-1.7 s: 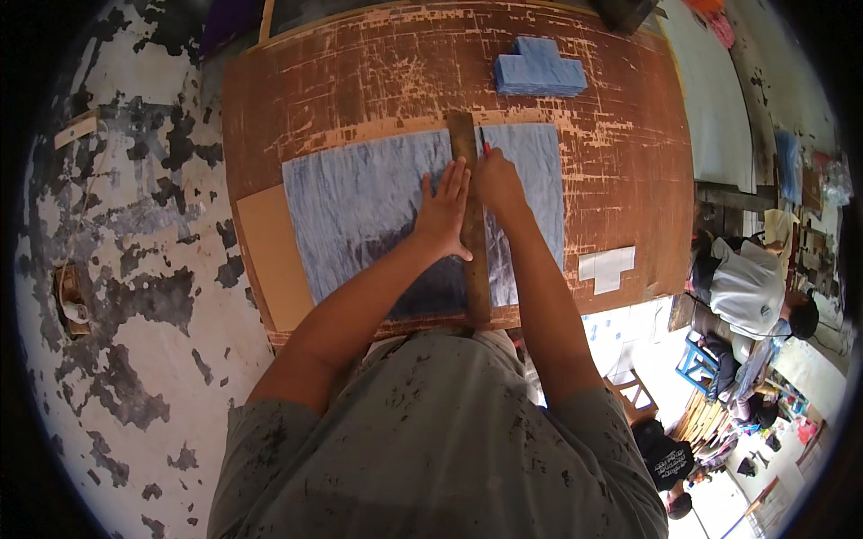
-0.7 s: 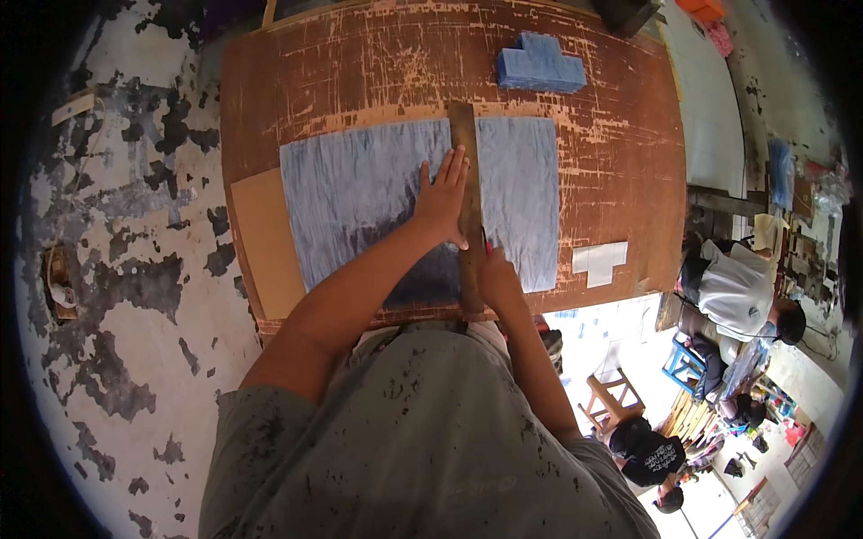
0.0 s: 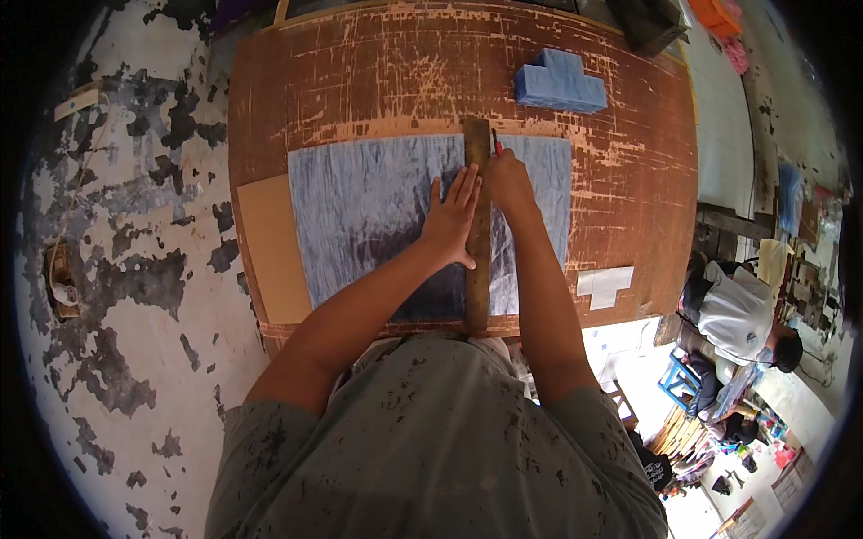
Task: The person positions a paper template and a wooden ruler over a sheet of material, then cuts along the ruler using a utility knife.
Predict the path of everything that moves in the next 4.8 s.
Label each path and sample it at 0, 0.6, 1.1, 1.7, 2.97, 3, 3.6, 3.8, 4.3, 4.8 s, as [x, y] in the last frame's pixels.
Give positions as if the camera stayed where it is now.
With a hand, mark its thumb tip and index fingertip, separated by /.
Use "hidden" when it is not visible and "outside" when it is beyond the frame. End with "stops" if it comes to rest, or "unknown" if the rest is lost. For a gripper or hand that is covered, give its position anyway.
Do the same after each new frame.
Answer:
red utility knife: [498, 148] [495, 208] [506, 222] [497, 154] [496, 151] [496, 150] [492, 234] [491, 262] [487, 303] [482, 336]
right hand: [490, 154]/[498, 162] [482, 225]/[494, 221] [499, 231]/[506, 236] [486, 163]/[498, 168] [482, 164]/[497, 167] [481, 167]/[497, 168] [480, 252]/[493, 245] [473, 273]/[491, 271] [478, 320]/[484, 316] [476, 349]/[482, 351]

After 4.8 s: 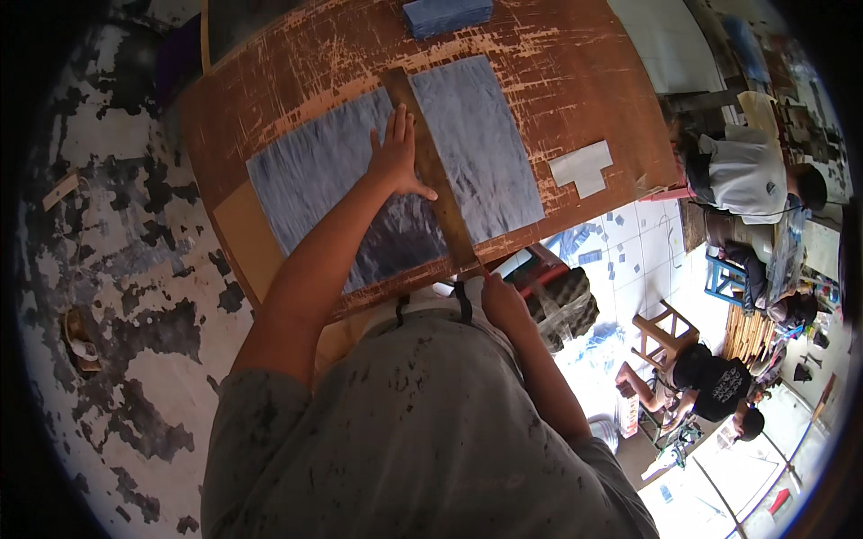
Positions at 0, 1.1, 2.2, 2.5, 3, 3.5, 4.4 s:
red utility knife: [484, 271] [548, 175] [513, 229] [512, 226] [484, 249] [478, 252] [487, 247]
left hand: [430, 198]/[412, 114] [437, 192]/[410, 130] [418, 172]/[401, 111] [420, 173]/[404, 112] unknown
right hand: [482, 287]/[491, 288] [533, 189]/[549, 189] [500, 237]/[512, 225] [499, 234]/[513, 219] [472, 261]/[483, 246] [457, 269]/[478, 246] [476, 248]/[488, 241]

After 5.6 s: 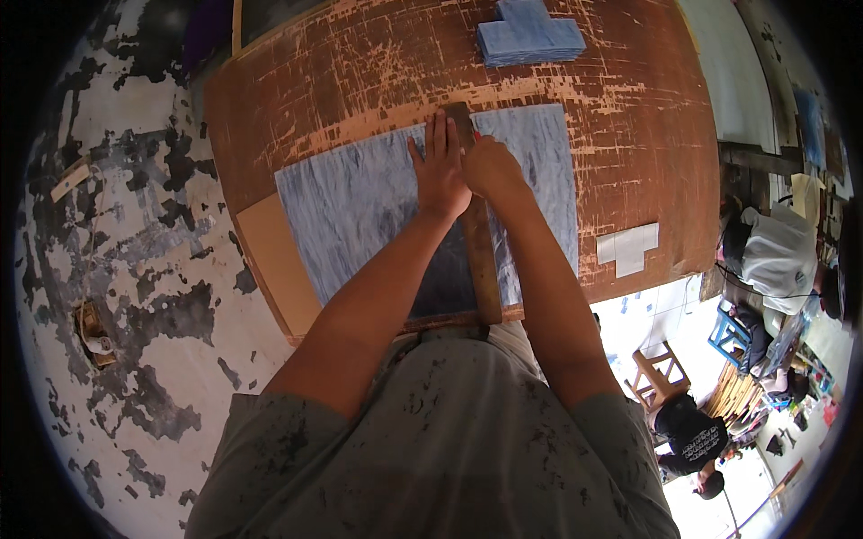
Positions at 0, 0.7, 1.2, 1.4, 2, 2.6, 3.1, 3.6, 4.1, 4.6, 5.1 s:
red utility knife: [476, 136] [486, 201] [496, 156] [482, 126] [492, 199] [498, 156] [481, 129] [491, 190] [487, 141] [480, 134] [493, 201]
right hand: [458, 158]/[478, 150] [484, 221]/[499, 220] [488, 169]/[500, 174] [471, 141]/[484, 145] [479, 218]/[498, 211] [489, 165]/[502, 172] [466, 148]/[482, 144] [480, 211]/[491, 198] [476, 151]/[491, 160] [469, 158]/[483, 149] [481, 221]/[498, 217]

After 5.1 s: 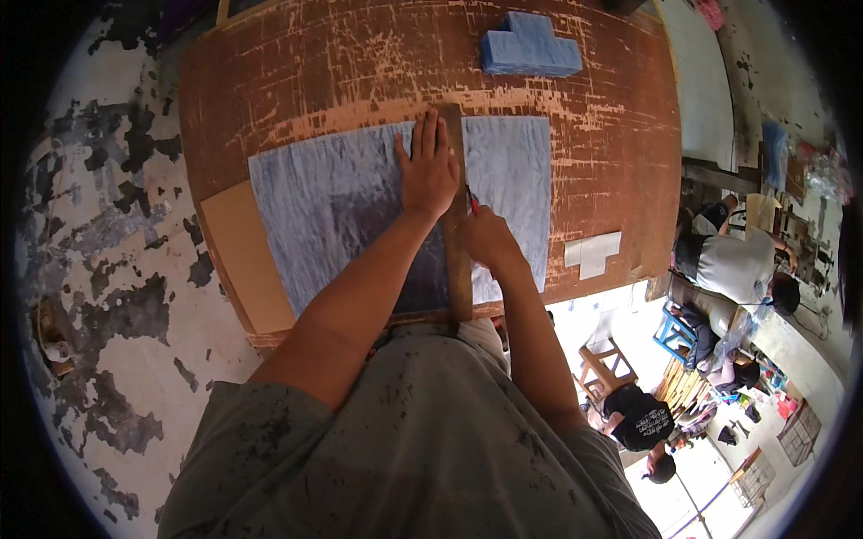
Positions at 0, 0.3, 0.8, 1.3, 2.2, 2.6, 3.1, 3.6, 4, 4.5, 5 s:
wooden ruler: [453, 216] [456, 217] [457, 219] [457, 217] [457, 219] [457, 219] [456, 219] [451, 221] [438, 223] stops
red utility knife: [475, 206] [488, 173] [469, 140] [476, 205] [472, 162] [475, 230] [474, 278] [477, 293] [546, 270] [560, 270] [483, 283]
left hand: [450, 153]/[440, 121] [451, 158]/[440, 125] [458, 160]/[442, 126] [452, 154]/[442, 122] [451, 158]/[441, 125] [451, 151]/[443, 119] [453, 147]/[444, 116] [449, 145]/[447, 117] [438, 160]/[437, 129] [447, 250]/[438, 213] [444, 250]/[438, 214]
right hand: [462, 225]/[477, 222] [483, 178]/[487, 191] [455, 152]/[470, 154] [465, 224]/[479, 221] [456, 186]/[465, 177] [465, 240]/[475, 239] [463, 295]/[470, 293] [475, 308]/[480, 310] [530, 274]/[550, 267] [536, 279]/[552, 282] [478, 290]/[484, 289]

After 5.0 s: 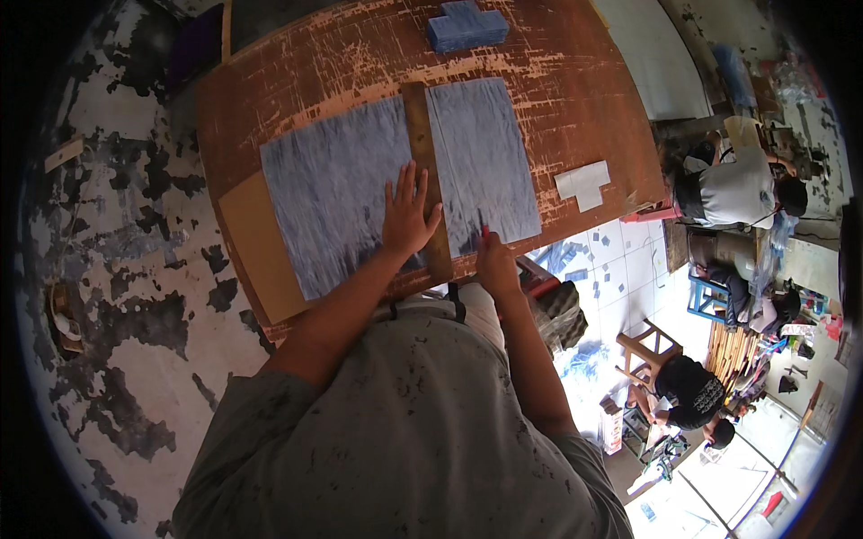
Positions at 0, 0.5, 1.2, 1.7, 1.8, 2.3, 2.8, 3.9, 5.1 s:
wooden ruler: [427, 182] [427, 181] [428, 182] [425, 180] [426, 181] [427, 179] [414, 178] [408, 173] [396, 174]
red utility knife: [484, 232] [470, 232] [468, 230] [469, 246] [472, 258] [481, 274] [531, 217] [635, 172] [648, 147]
narrow blue marbled strip: hidden hidden hidden hidden hidden hidden [478, 165] [569, 143] [605, 107]
left hand: [439, 205]/[424, 170] [438, 205]/[424, 169] [438, 206]/[429, 171] [438, 205]/[429, 170] [439, 204]/[431, 171] [437, 203]/[430, 169] [422, 202]/[410, 173] [414, 210]/[387, 183] [412, 232]/[383, 225]
right hand: [480, 238]/[487, 240] [468, 240]/[474, 242] [464, 238]/[471, 238] [465, 258]/[476, 258] [468, 266]/[477, 266] [480, 283]/[487, 282] [519, 220]/[536, 213] [624, 186]/[619, 178] [636, 151]/[639, 153]

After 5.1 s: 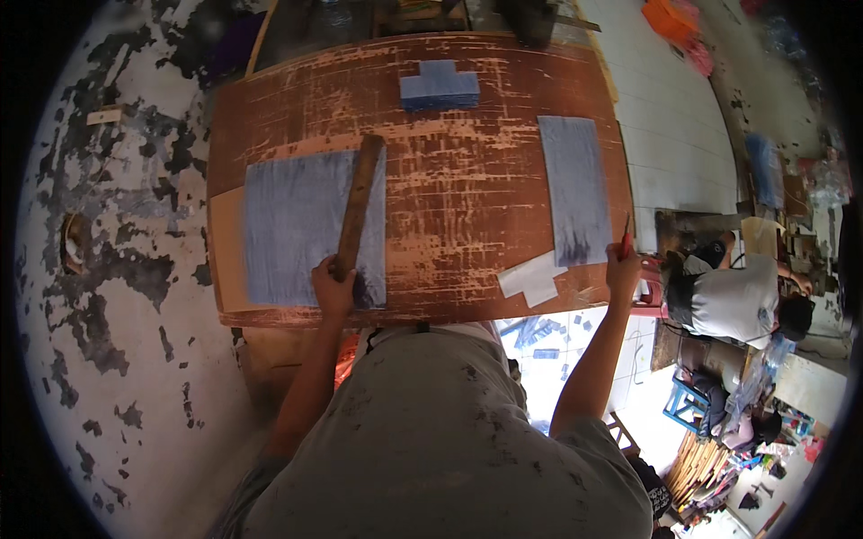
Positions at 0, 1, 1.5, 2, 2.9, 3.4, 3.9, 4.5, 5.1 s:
wooden ruler: [355, 216] [346, 225] [352, 227] [362, 231] [348, 234] [343, 232] [341, 229] [335, 232] [334, 233]
red utility knife: [626, 244] [562, 289] [483, 296] [433, 274] [401, 279] [398, 279] [397, 282] [425, 272] [432, 262]
white T-shaped paper template: [533, 279] [534, 275] [445, 280] [403, 267] [384, 273] stops
large blue marbled sheet: [314, 228] [316, 225] [328, 226] stops
left hand: [353, 270]/[332, 257] [338, 264]/[320, 241] [328, 256]/[307, 225] [361, 266]/[359, 222] [349, 273]/[350, 224] [351, 272]/[340, 217] [355, 271]/[338, 217] stops
right hand: [610, 246]/[615, 248] [540, 289]/[555, 293] [458, 295]/[468, 295] [417, 282]/[440, 271] [386, 284]/[427, 266] [382, 286]/[426, 267] [385, 285]/[427, 266] [413, 275]/[431, 263] [415, 273]/[431, 266]

